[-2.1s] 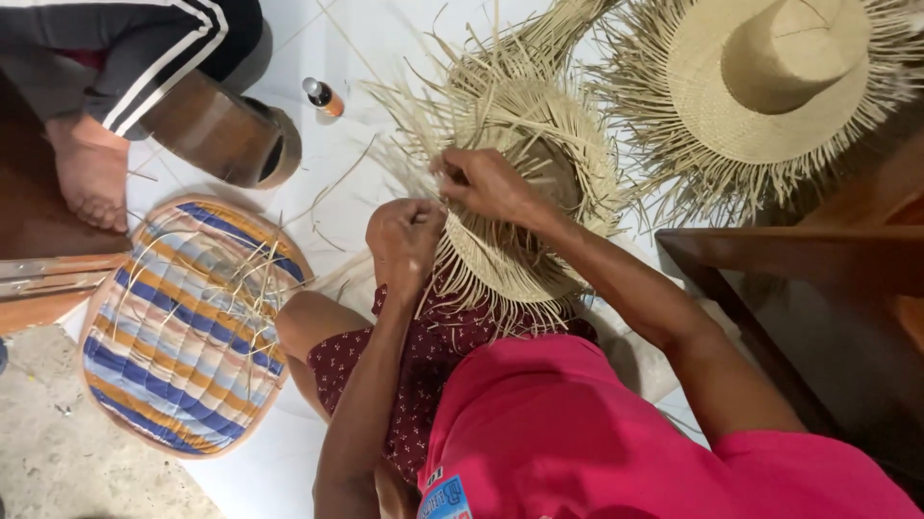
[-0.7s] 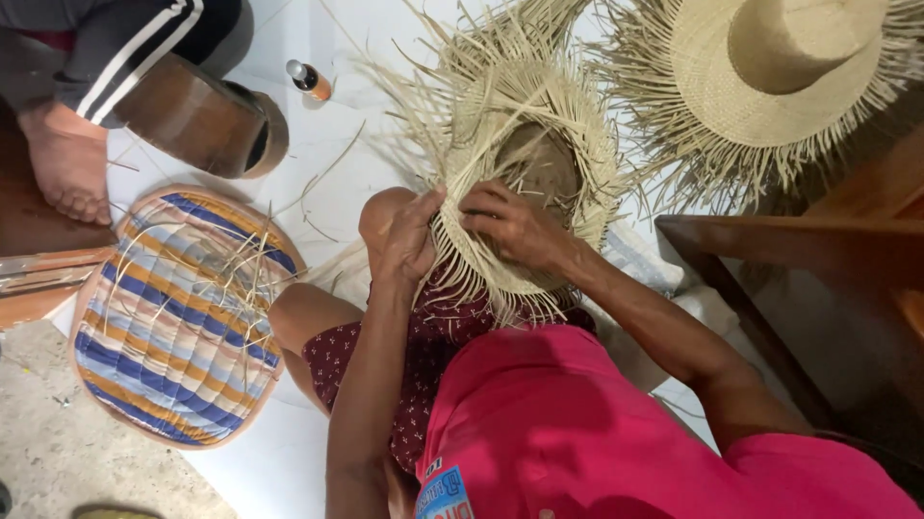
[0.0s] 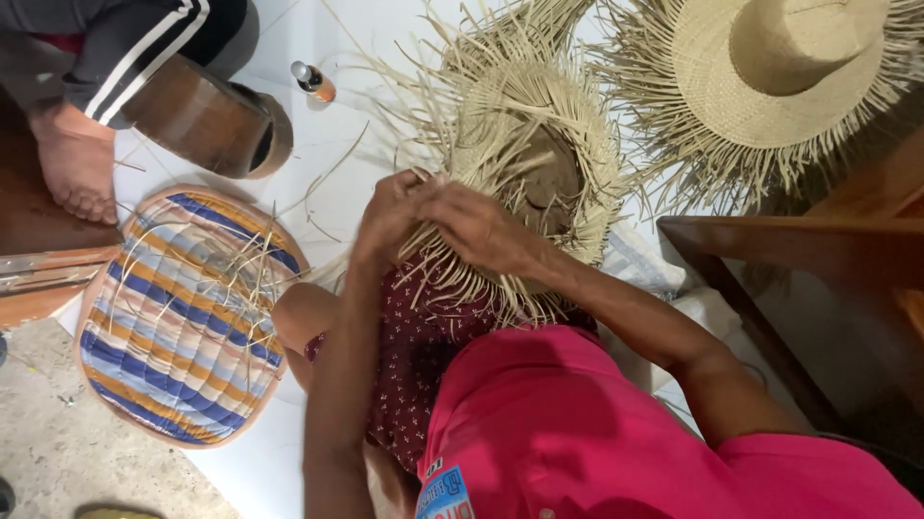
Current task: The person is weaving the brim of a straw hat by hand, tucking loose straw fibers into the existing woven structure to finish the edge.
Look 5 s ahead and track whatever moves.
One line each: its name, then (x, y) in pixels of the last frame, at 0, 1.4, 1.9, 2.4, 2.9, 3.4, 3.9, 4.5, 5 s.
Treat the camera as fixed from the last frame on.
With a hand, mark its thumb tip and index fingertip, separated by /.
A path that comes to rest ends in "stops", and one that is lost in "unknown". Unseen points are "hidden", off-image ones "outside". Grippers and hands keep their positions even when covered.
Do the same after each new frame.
right hand: (444, 219)/(427, 214) (453, 195)/(455, 200) (452, 190)/(451, 181) (432, 162)/(440, 165) (453, 185)/(455, 178) (467, 190)/(453, 185) (440, 220)/(426, 213) (451, 174)/(462, 172) (446, 184)/(436, 175)

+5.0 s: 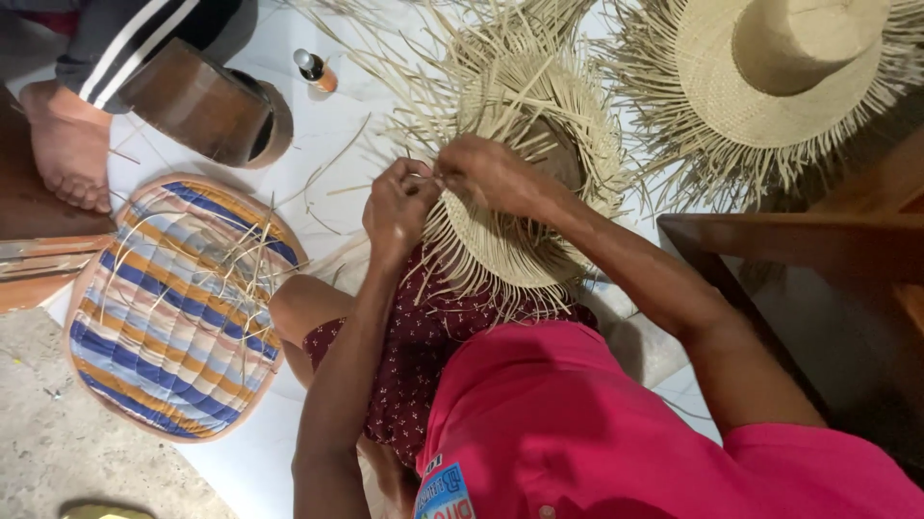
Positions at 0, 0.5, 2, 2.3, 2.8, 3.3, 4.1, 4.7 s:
left hand: (440, 189)/(433, 180) (443, 185)/(441, 181) (451, 171)/(445, 179) (442, 162)/(441, 182) (433, 183)/(441, 181) (445, 175)/(438, 161) (442, 179)/(446, 177) (445, 184)/(440, 187)
right hand: (452, 177)/(442, 168) (444, 167)/(441, 157) (460, 178)/(453, 173) (457, 177)/(446, 156) (454, 181)/(463, 180) (477, 157)/(468, 159) (439, 160)/(442, 145) (428, 150)/(436, 153)

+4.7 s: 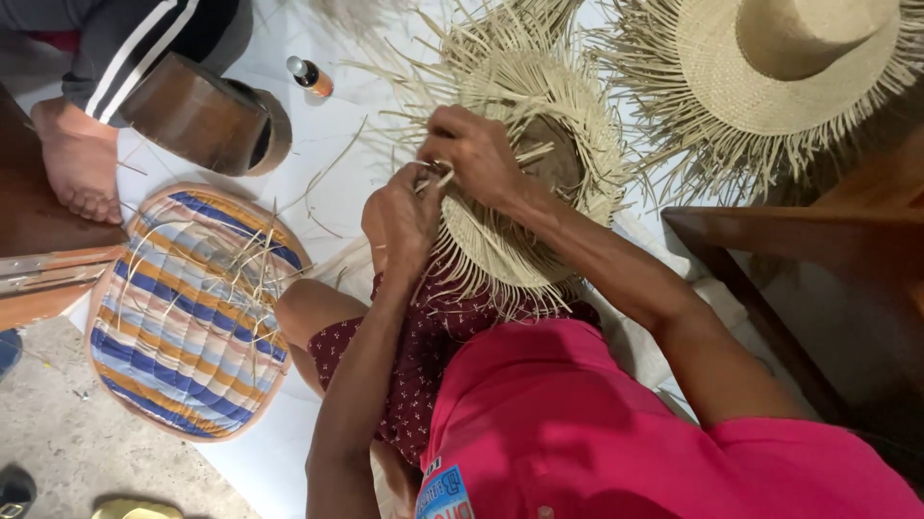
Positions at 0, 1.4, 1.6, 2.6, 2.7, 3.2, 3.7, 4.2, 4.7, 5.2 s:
right hand: (424, 154)/(433, 156) (464, 177)/(452, 174) (456, 178)/(453, 168) (448, 165)/(457, 163) (449, 157)/(462, 158) (439, 172)/(449, 170) (432, 156)/(433, 149) (453, 173)/(446, 168) (465, 135)/(462, 130) (446, 170)/(445, 159)

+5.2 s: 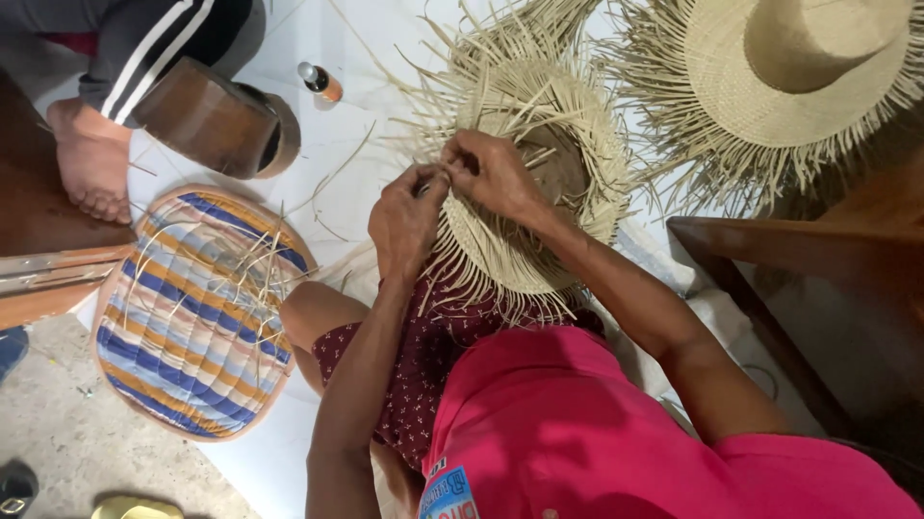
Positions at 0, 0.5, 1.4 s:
right hand: (449, 172)/(448, 161) (478, 175)/(470, 167) (469, 178)/(450, 170)

